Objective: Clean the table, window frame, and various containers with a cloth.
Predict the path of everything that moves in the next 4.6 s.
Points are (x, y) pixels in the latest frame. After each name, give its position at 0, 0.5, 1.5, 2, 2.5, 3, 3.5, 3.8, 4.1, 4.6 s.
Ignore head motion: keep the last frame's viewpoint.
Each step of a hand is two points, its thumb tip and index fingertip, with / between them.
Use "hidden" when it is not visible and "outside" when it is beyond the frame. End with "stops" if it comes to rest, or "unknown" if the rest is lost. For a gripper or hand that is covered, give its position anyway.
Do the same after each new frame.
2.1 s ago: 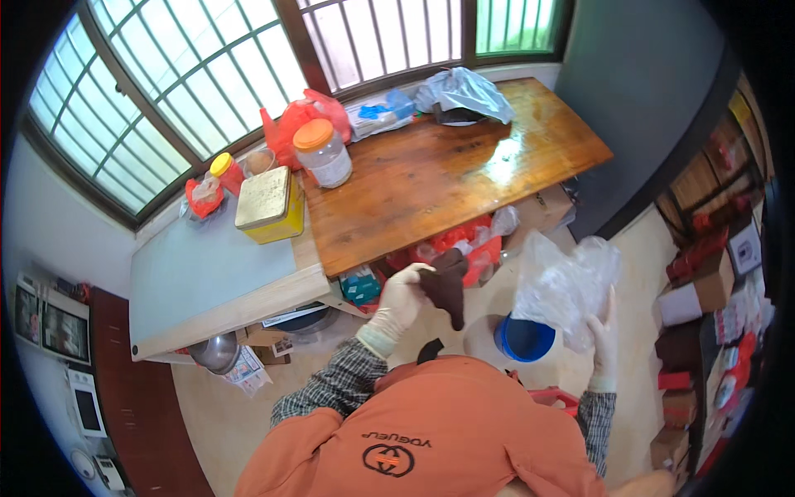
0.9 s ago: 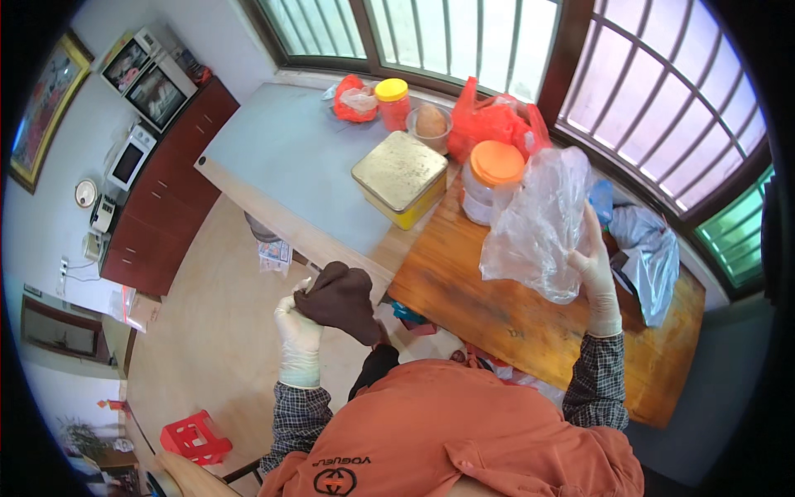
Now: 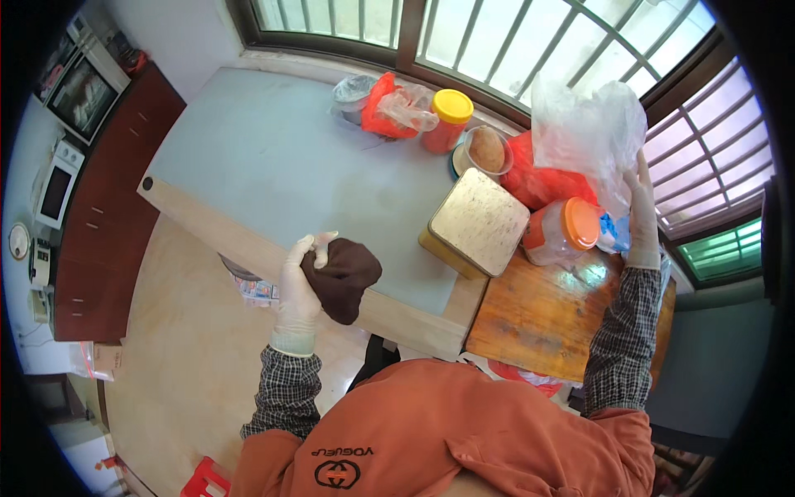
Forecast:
dark brown cloth: (343, 277) (325, 296) (376, 305) (398, 274) (337, 306) (376, 267) (402, 249) (385, 256) (373, 282) (521, 290)
clear plastic bag: (590, 139) (560, 89) (507, 100) (474, 113) (379, 188) (397, 175) (415, 170) stops
left hand: (307, 236)/(330, 237) (284, 266)/(301, 262) (333, 277)/(349, 272) (370, 236)/(371, 226) (306, 274)/(289, 256) (386, 215)/(367, 206) (424, 193)/(420, 198) (396, 202)/(395, 198) (365, 241)/(378, 242) (454, 271)/(441, 226)
right hand: (623, 167)/(634, 149) (593, 103)/(590, 92) (542, 111)/(553, 79) (509, 126)/(508, 86) (397, 195)/(391, 156) (431, 188)/(424, 155) (510, 261)/(530, 228) (512, 315)/(530, 291) (450, 341)/(463, 304) (528, 290)/(530, 272)

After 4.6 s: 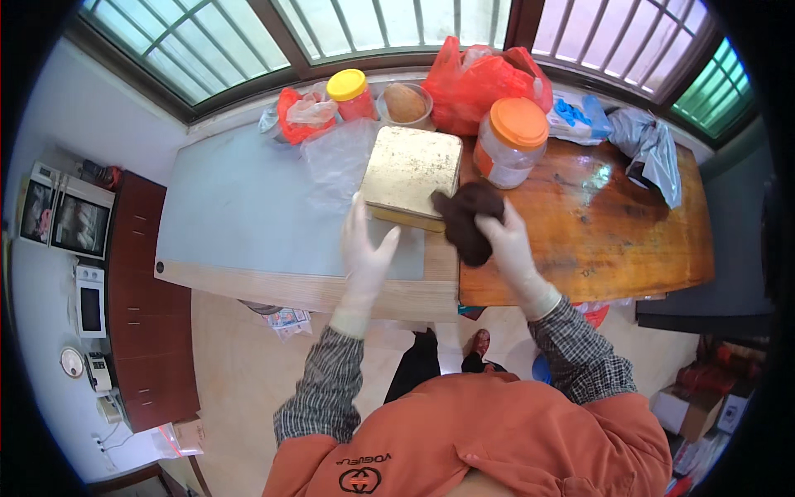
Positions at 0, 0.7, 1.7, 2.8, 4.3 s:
dark brown cloth: (470, 220) (401, 164) (409, 149) (434, 212) (522, 252)
left hand: (394, 230)/(359, 194) (412, 199)/(370, 173) (401, 191)/(370, 170) (365, 174)/(373, 174) (374, 357)/(371, 348)
right hand: (476, 218)/(473, 197) (395, 188)/(383, 167) (398, 159)/(403, 137) (447, 219)/(456, 202) (512, 261)/(504, 253)

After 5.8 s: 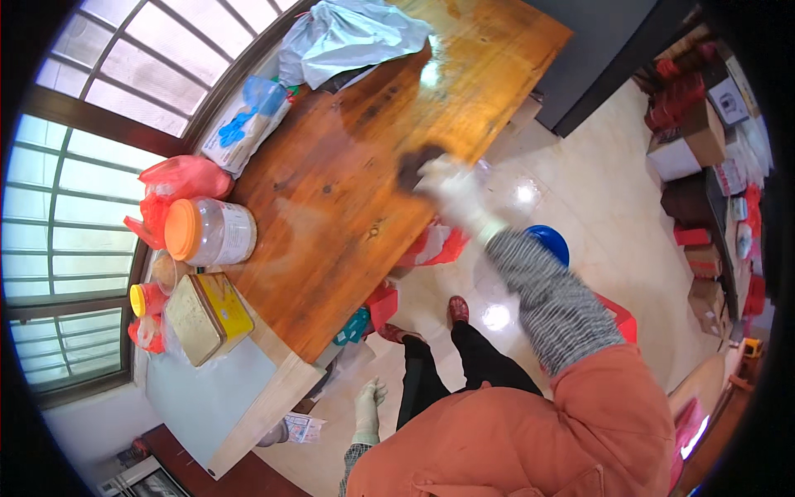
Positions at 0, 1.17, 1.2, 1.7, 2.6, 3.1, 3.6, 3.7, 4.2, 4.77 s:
dark brown cloth: (422, 170) (550, 326) (549, 321) (572, 215) (518, 128) (517, 183) (512, 214) (528, 224) (481, 311) (455, 317)
large red plastic bag stuffed with bags: (435, 245) (435, 245) (435, 245) (435, 245) (435, 245) (435, 245) (435, 245) (435, 245) (441, 220) (461, 214)
left hand: (370, 384)/(378, 378) (389, 368)/(385, 356) (394, 364)/(388, 351) (514, 206)/(511, 176) (517, 188)/(511, 169) (508, 265)/(504, 256) (488, 270)/(480, 261) (477, 264)/(469, 254) (423, 219)/(425, 221) (470, 244)/(458, 235)
right hand: (435, 192)/(425, 189) (557, 318)/(551, 313) (558, 315)/(551, 310) (574, 209)/(568, 203) (518, 135)/(515, 127) (514, 180)/(509, 170) (512, 214)/(506, 207) (524, 225)/(518, 216) (488, 306)/(480, 301) (455, 303)/(449, 299)

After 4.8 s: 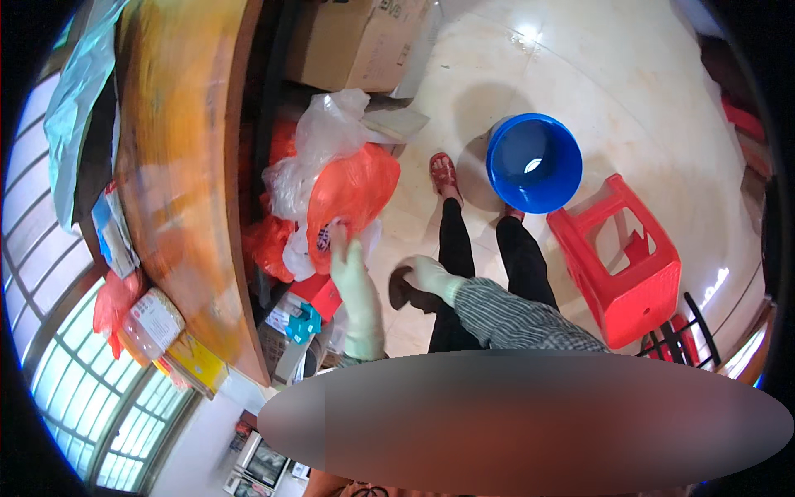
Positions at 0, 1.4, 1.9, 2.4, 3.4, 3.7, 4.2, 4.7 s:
dark brown cloth: (410, 291) (535, 313) (543, 298) (533, 296) (540, 295) (543, 294) (555, 257) (540, 250)
wooden cutting board with metal handle: (397, 124) (391, 123) (360, 117) (388, 121) (421, 132) (428, 148) (442, 200) (441, 230)
left hand: (360, 241)/(349, 221) (380, 147)/(380, 134) (330, 120)/(325, 119) (346, 134)/(346, 129) (411, 136)/(405, 134) (432, 169)/(413, 164) (442, 225)/(434, 224) (435, 258)/(431, 251)
right hand: (405, 273)/(400, 264) (545, 315)/(545, 304) (545, 295)/(542, 282) (537, 298)/(533, 288) (550, 296)/(547, 285) (553, 294)/(549, 284) (576, 250)/(565, 243) (561, 245)/(547, 231)

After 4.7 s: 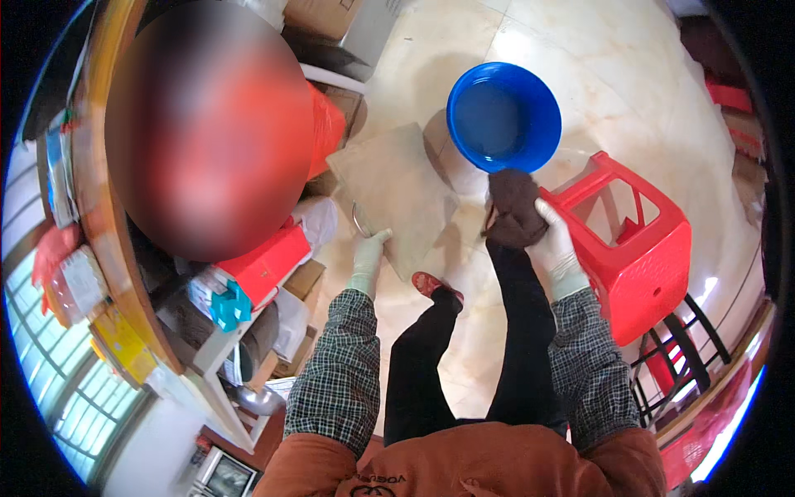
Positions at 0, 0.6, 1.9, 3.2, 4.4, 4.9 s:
dark brown cloth: (514, 209) (494, 114) (502, 99) (506, 124) (507, 143) (511, 137)
wooden cutting board with metal handle: (393, 196) (390, 205) (336, 226) (325, 233) stops
left hand: (386, 232)/(383, 226) (375, 247)/(370, 237) (319, 256)/(316, 249) (452, 177)/(443, 147) (516, 130)/(508, 122) (516, 116)/(501, 90)
right hand: (539, 197)/(521, 186) (507, 125)/(504, 110) (510, 111)/(505, 101) (497, 116)/(492, 120) (515, 101)/(491, 103) (513, 103)/(489, 106)

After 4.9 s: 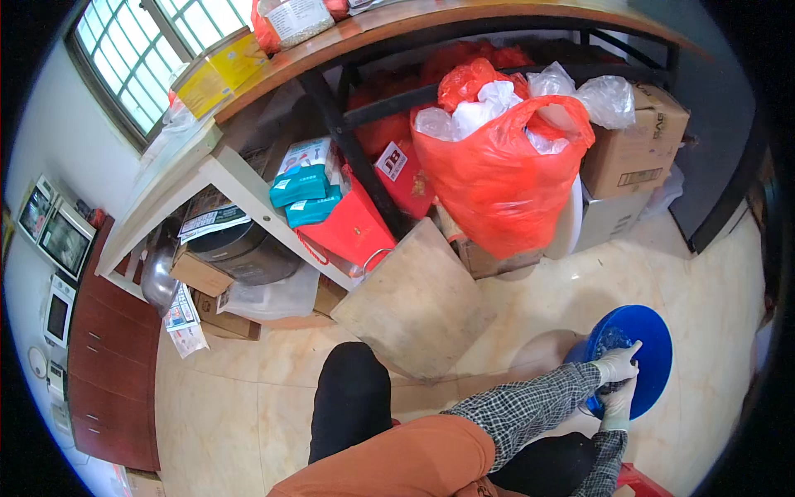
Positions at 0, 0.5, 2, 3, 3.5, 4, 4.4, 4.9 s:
dark brown cloth: (611, 386) hidden (391, 154) (396, 112) (377, 162) (371, 181) (370, 165) (371, 123)
left hand: (634, 368)/(638, 344) (634, 360)/(635, 360) (441, 287)/(447, 274) (486, 324)/(497, 321) (482, 316)/(494, 314) (489, 316)/(502, 315) (477, 314)/(490, 312) (472, 306)/(485, 304)
right hand: (637, 359)/(620, 350) (634, 368)/(617, 360) (395, 138)/(390, 96) (382, 101)/(393, 74) (372, 134)/(369, 106) (387, 162)/(371, 139) (376, 149)/(362, 127) (373, 106)/(377, 84)

